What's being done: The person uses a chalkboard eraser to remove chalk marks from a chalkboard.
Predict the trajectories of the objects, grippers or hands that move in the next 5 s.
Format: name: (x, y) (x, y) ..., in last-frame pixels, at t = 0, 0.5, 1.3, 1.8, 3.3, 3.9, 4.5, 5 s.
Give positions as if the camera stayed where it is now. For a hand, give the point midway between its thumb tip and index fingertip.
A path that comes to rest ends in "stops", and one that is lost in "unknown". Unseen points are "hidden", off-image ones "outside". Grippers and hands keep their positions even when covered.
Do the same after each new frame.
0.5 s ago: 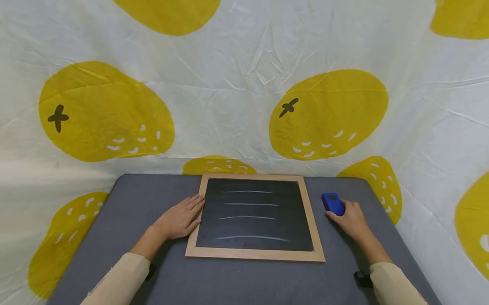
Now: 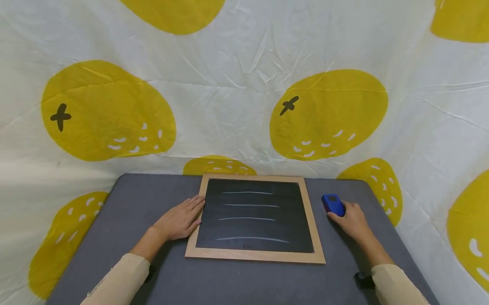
blue chalkboard eraser: (334, 205) (327, 196) (306, 189) (295, 189) (277, 191) (264, 191) (249, 191) (232, 190)
right hand: (342, 209) (335, 200) (314, 191) (303, 188) (283, 191) (270, 191) (254, 191) (237, 190)

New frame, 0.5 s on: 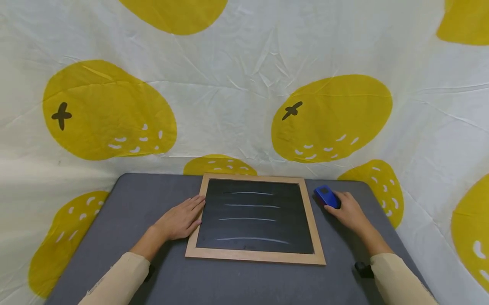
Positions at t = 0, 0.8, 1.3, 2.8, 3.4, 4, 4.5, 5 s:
blue chalkboard eraser: (328, 197) (307, 190) (295, 189) (277, 191) (265, 191) (249, 191) (232, 190) (223, 189)
right hand: (335, 201) (314, 192) (304, 189) (284, 192) (271, 192) (255, 191) (238, 190) (229, 189)

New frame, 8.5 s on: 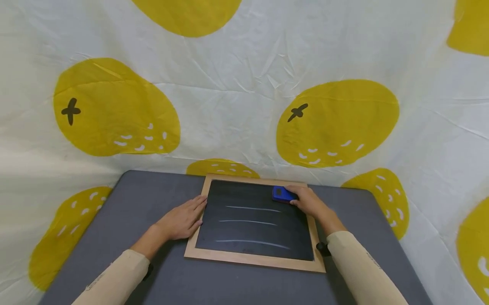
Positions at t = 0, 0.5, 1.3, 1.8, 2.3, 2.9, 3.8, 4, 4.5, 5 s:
blue chalkboard eraser: (285, 195) (272, 192) (249, 190) (231, 190) (219, 190) (222, 192) (256, 192) (263, 194) (280, 196) (287, 196)
right hand: (293, 194) (279, 192) (255, 190) (236, 189) (225, 191) (230, 192) (264, 193) (271, 194) (288, 196) (295, 197)

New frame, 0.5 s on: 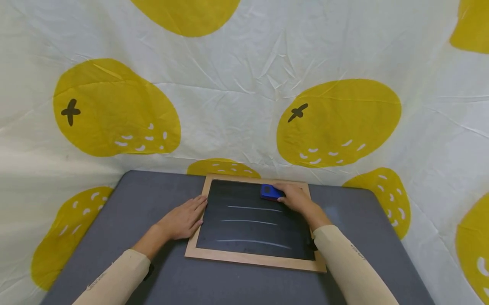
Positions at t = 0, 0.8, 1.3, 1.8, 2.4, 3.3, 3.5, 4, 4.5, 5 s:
blue chalkboard eraser: (273, 192) (249, 190) (231, 190) (220, 190) (223, 192) (257, 192) (264, 194) (281, 196) (288, 196) (288, 199)
right hand: (280, 192) (256, 190) (237, 189) (226, 191) (231, 192) (264, 193) (271, 194) (289, 196) (296, 197) (296, 201)

